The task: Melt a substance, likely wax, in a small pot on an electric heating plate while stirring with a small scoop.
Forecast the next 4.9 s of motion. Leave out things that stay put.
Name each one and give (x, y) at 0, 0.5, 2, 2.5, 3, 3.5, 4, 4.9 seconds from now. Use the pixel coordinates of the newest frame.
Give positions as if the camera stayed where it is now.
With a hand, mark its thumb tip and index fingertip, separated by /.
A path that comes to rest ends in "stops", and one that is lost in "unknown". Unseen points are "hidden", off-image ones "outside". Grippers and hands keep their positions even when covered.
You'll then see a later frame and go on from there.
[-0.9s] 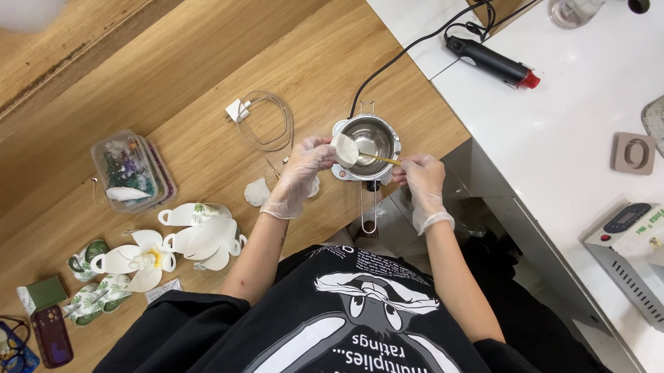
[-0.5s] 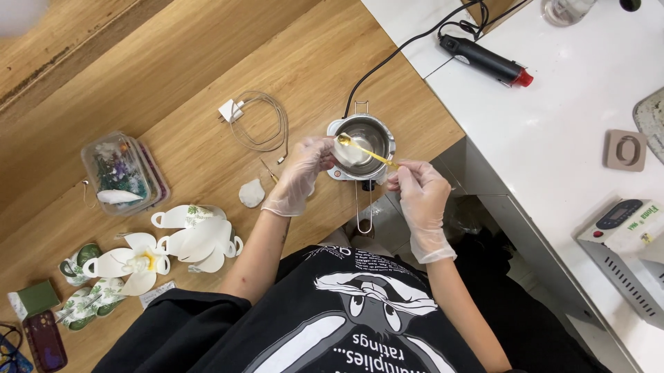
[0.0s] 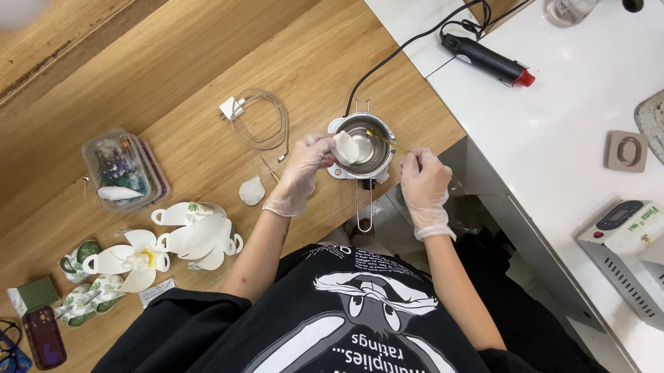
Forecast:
white silicone petal mold: (345, 148) (334, 140) (351, 148) (341, 147) (336, 139) (341, 134) stops
small gold spoon: (390, 143) (386, 150) (377, 150) (389, 144) (388, 153) (372, 163) (377, 153) (383, 163)
left hand: (334, 140)/(337, 137) (322, 144)/(326, 132) (334, 147)/(341, 140) (334, 152)/(333, 134) (330, 155)/(321, 128) (342, 152)/(326, 123) (337, 154)/(322, 124) (345, 152)/(328, 124)
right hand: (411, 154)/(409, 153) (412, 163)/(407, 161) (403, 169)/(399, 165) (410, 152)/(407, 151) (414, 166)/(410, 164) (403, 184)/(400, 178) (403, 154)/(400, 156) (412, 183)/(407, 178)

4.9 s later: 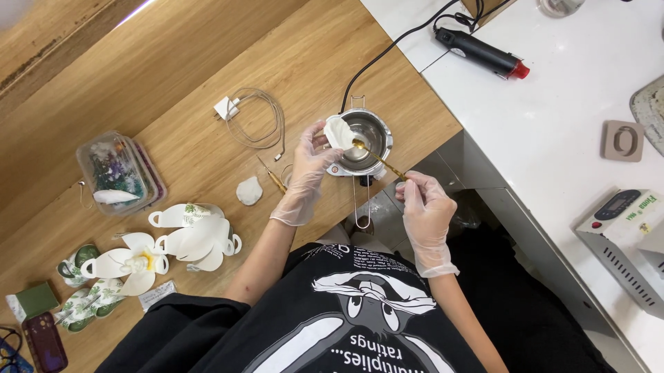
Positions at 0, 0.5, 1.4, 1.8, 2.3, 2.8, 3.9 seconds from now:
small gold spoon: (381, 161) (375, 151) (387, 144) (375, 155) (379, 151) (379, 156) (375, 159)
right hand: (410, 180)/(405, 176) (401, 151)/(397, 154) (411, 155)/(409, 154) (403, 160)/(399, 160) (407, 167)/(403, 164) (400, 165)/(398, 160) (391, 165)/(389, 161)

